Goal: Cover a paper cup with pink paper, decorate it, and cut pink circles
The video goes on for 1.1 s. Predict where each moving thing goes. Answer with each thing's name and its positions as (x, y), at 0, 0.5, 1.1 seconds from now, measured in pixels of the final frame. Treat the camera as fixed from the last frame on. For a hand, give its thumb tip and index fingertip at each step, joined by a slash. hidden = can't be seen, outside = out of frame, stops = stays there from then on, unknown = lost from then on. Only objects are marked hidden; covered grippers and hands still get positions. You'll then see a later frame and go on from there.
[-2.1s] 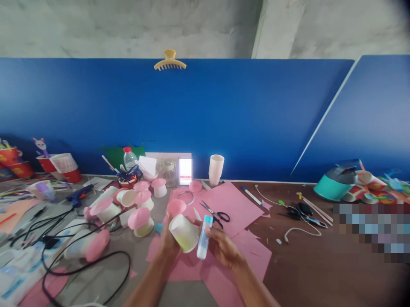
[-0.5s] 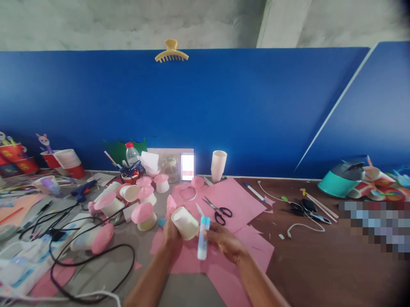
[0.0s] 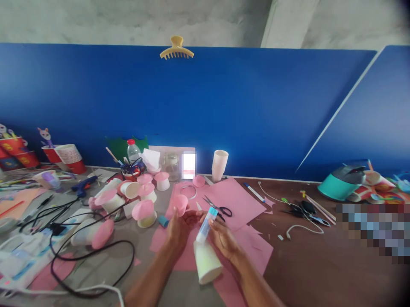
white and yellow-green paper cup: (207, 262) (207, 262) (189, 269)
blue and white glue stick: (206, 226) (219, 220) (202, 271)
right hand: (208, 219)/(204, 222) (224, 212)/(216, 218) (196, 301)/(191, 283)

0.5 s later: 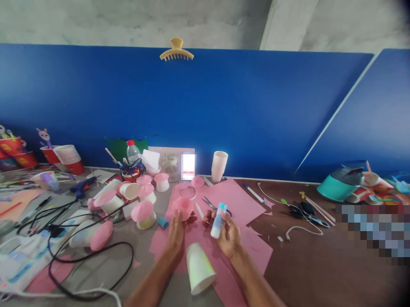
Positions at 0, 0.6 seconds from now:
white and yellow-green paper cup: (200, 269) (189, 271)
blue and white glue stick: (218, 221) (202, 273)
right hand: (223, 213)/(216, 219) (196, 304)/(190, 285)

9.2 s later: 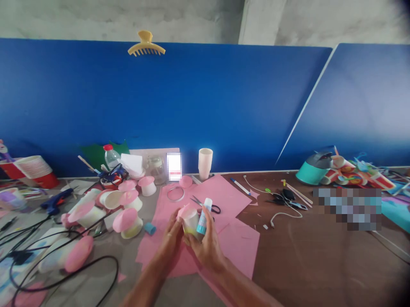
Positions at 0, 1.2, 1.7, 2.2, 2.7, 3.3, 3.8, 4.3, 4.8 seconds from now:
blue and white glue stick: (204, 217) (206, 215) (204, 216) (209, 223) (201, 236) (201, 236) (209, 224) (199, 240) (208, 227)
domed pink paper circle: (186, 211) (176, 213) stops
right hand: (188, 231)/(201, 209) (190, 229)/(200, 207) (192, 231)/(200, 208) (205, 226)/(201, 211) (195, 239)/(194, 225) (195, 237)/(192, 227) (204, 224)/(201, 218) (193, 241)/(189, 232) (203, 226)/(199, 219)

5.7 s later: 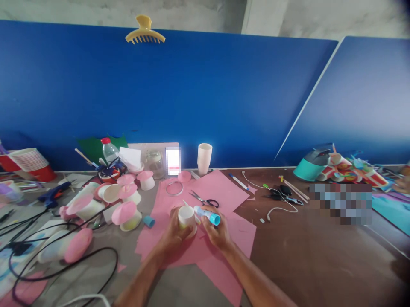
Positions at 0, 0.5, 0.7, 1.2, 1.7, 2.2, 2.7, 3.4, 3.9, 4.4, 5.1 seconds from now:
blue and white glue stick: (208, 216) (201, 226) (201, 226) (206, 220) (208, 217) (205, 220) (207, 218) (203, 224) (209, 213) (205, 221) (210, 206)
right hand: (203, 216)/(200, 211) (197, 228)/(192, 219) (197, 227)/(193, 219) (200, 222)/(198, 217) (203, 215)/(200, 213) (201, 222)/(197, 218) (203, 217)/(200, 214) (200, 225)/(195, 220) (208, 212)/(203, 210) (201, 221)/(196, 218) (205, 208)/(205, 195)

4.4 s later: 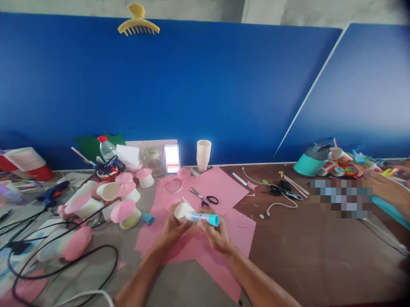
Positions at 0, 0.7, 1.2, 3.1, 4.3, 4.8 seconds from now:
white and yellow-green paper cup: (184, 213) (190, 218) (191, 214) (201, 209) (185, 220) (186, 220)
blue and white glue stick: (204, 217) (209, 203) (204, 206) (214, 203) (195, 216) (195, 215)
domed pink paper circle: (174, 203) (174, 203) (174, 203) (165, 202) (167, 203) (172, 207)
left hand: (191, 219)/(184, 198) (190, 219)/(176, 194) (167, 206)/(180, 192) (171, 201)/(169, 197) (171, 203)/(168, 195) (179, 205)/(169, 193)
right hand: (200, 218)/(195, 215) (204, 205)/(204, 192) (191, 221)/(199, 195) (209, 205)/(201, 194) (185, 232)/(187, 205) (185, 231)/(187, 205)

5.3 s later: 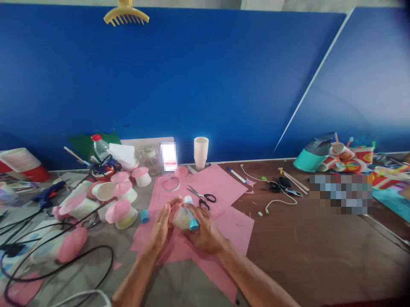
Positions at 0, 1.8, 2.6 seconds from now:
blue and white glue stick: (191, 214) (192, 214) (196, 207)
left hand: (171, 203)/(180, 201) (178, 207)/(180, 204) (182, 213)/(179, 204)
right hand: (182, 230)/(182, 205) (183, 229)/(184, 203) (189, 224)/(191, 197)

